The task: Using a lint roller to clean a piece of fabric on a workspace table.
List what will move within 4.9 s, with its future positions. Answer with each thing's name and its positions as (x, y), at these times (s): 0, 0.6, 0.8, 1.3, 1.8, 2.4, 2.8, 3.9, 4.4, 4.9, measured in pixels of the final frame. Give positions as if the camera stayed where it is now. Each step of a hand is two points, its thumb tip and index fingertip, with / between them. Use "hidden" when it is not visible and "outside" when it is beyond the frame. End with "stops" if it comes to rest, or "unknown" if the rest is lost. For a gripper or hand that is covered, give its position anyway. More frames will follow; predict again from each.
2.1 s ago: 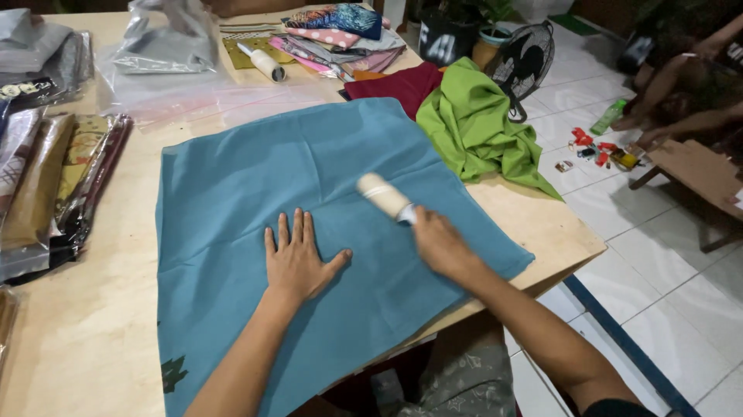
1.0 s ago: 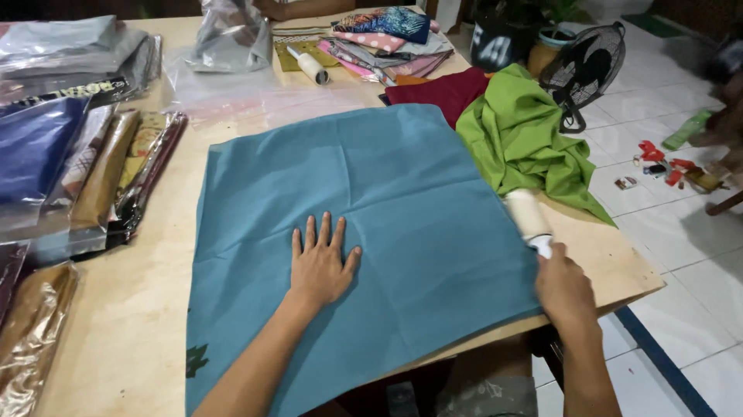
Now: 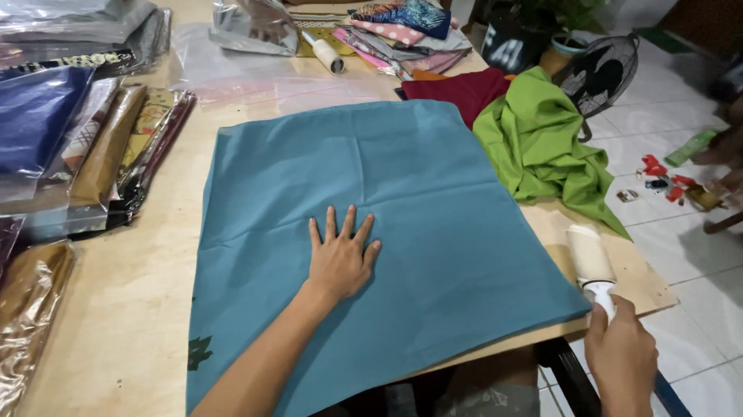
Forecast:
lint roller with white handle: (593, 266) (497, 299) (606, 291) (447, 315) (351, 327) (389, 326) (333, 336) (228, 340) (376, 219) (226, 208)
left hand: (379, 244)/(370, 216) (385, 250)/(371, 216) (390, 256)/(374, 217) (455, 347)/(422, 335) (371, 360)/(347, 338) (385, 373)/(356, 358) (335, 384)/(306, 403) (256, 386)/(232, 412) (371, 254)/(353, 266) (244, 245)/(237, 256)
right hand: (593, 307)/(607, 299) (532, 343)/(532, 324) (616, 336)/(624, 325) (448, 378)/(450, 354) (493, 274)/(491, 261) (440, 208)/(439, 189) stops

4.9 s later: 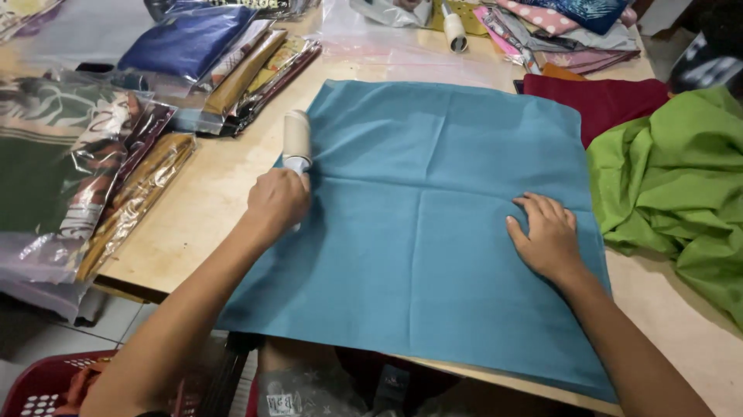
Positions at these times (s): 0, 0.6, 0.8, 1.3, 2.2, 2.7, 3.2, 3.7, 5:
lint roller with white handle: (297, 147) (383, 146) (332, 120) (435, 116) (286, 116) (242, 141) (237, 149) stops
left hand: (303, 185)/(296, 193) (377, 174)/(366, 184) (334, 144)/(329, 158) (422, 142)/(410, 155) (290, 140)/(274, 152) (236, 169)/(210, 169) (289, 286)/(278, 259) (250, 324)/(273, 307) (234, 295)/(249, 275)
right hand: (510, 218)/(515, 202) (511, 220)/(517, 202) (512, 219)/(518, 202) (514, 222)/(521, 204) (515, 219)/(519, 203) (515, 216)/(520, 201) (525, 219)/(530, 203) (575, 259)/(604, 238) (639, 378)/(600, 326)

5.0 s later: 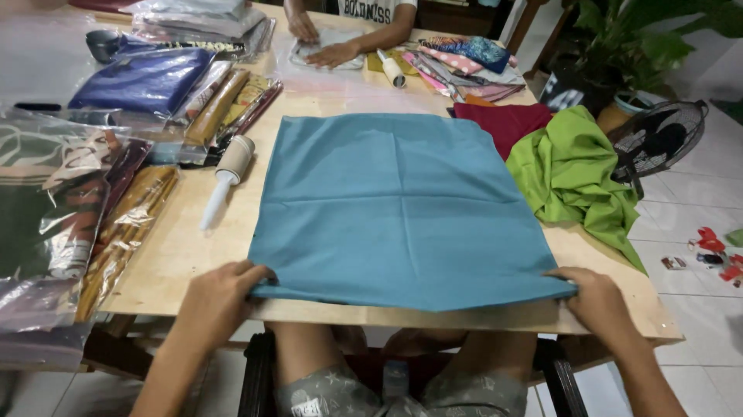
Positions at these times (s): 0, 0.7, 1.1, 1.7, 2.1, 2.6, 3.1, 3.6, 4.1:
lint roller with white handle: (230, 171) (230, 171) (230, 171) (240, 161) (301, 130) (276, 118) (292, 106) (294, 112) (274, 114)
left hand: (256, 301)/(270, 279) (212, 318)/(259, 311) (220, 254)/(210, 241) (244, 182)/(226, 192) (295, 153)/(280, 162) (278, 135)/(265, 147) (294, 127)/(281, 138) (296, 135)/(282, 147) (278, 135)/(264, 150)
right hand: (578, 305)/(546, 275) (604, 327)/(567, 310) (604, 339)/(575, 317) (529, 264)/(526, 249) (404, 184)/(406, 163) stops

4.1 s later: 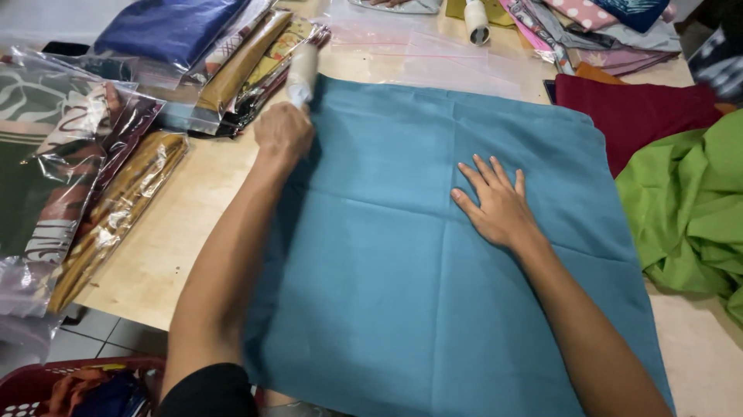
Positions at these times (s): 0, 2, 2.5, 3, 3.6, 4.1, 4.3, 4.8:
lint roller with white handle: (302, 79) (280, 122) (290, 122) (273, 141) (292, 130) (295, 122) (291, 158) (258, 186)
left hand: (305, 106)/(290, 122) (283, 152)/(261, 160) (290, 153)/(268, 161) (271, 171)/(250, 181) (289, 161)/(268, 169) (291, 163)/(271, 174) (284, 187)/(266, 202) (252, 218)/(227, 230)

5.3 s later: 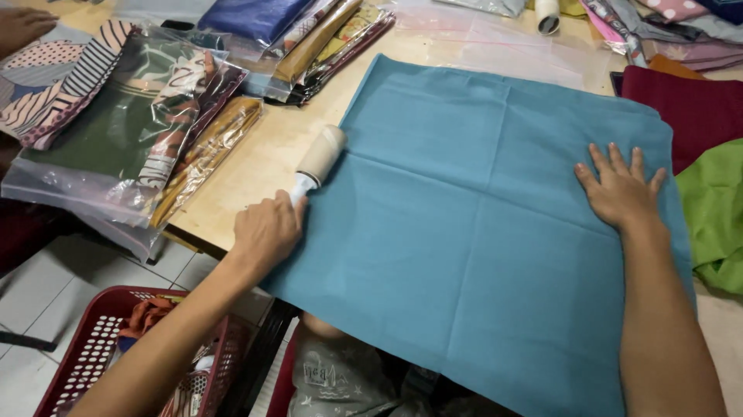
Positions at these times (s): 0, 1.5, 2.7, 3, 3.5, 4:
lint roller with white handle: (316, 166) (228, 259) (435, 90) (480, 54) (411, 75) (410, 75)
left hand: (304, 201)/(281, 210) (221, 311)/(206, 321) (461, 116)/(464, 128) (500, 86)/(492, 87) (402, 115)/(377, 90) (402, 116)/(377, 88)
right hand: (576, 164)/(593, 145) (577, 165)/(595, 146) (565, 140)/(561, 136) (502, 82)/(496, 96) (444, 87)/(443, 76) (441, 84)/(439, 68)

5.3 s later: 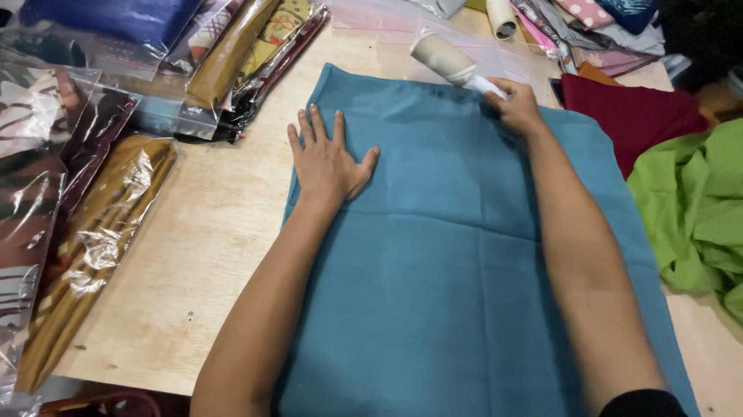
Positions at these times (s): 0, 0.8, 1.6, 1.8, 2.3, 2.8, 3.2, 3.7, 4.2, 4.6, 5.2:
lint roller with white handle: (455, 67) (523, 87) (593, 133) (631, 122) (703, 118) (660, 161) (676, 198) (672, 242) (692, 326) (706, 400) outside
left hand: (377, 151)/(337, 114) (379, 149)/(339, 112) (379, 148)/(339, 113) (379, 149)/(339, 114) (385, 148)/(344, 113) (388, 150)/(345, 114) (388, 152)/(345, 114) (387, 154)/(345, 116) (388, 155)/(343, 119) (389, 156)/(344, 119) (385, 157)/(360, 110)
right hand: (484, 93)/(485, 79) (548, 112)/(553, 98) (629, 152)/(634, 139) (659, 150)/(668, 138) (705, 171)/(704, 179) (665, 209)/(671, 221) (680, 238)/(684, 255) (682, 293)/(686, 311) (702, 395)/(705, 414) outside outside

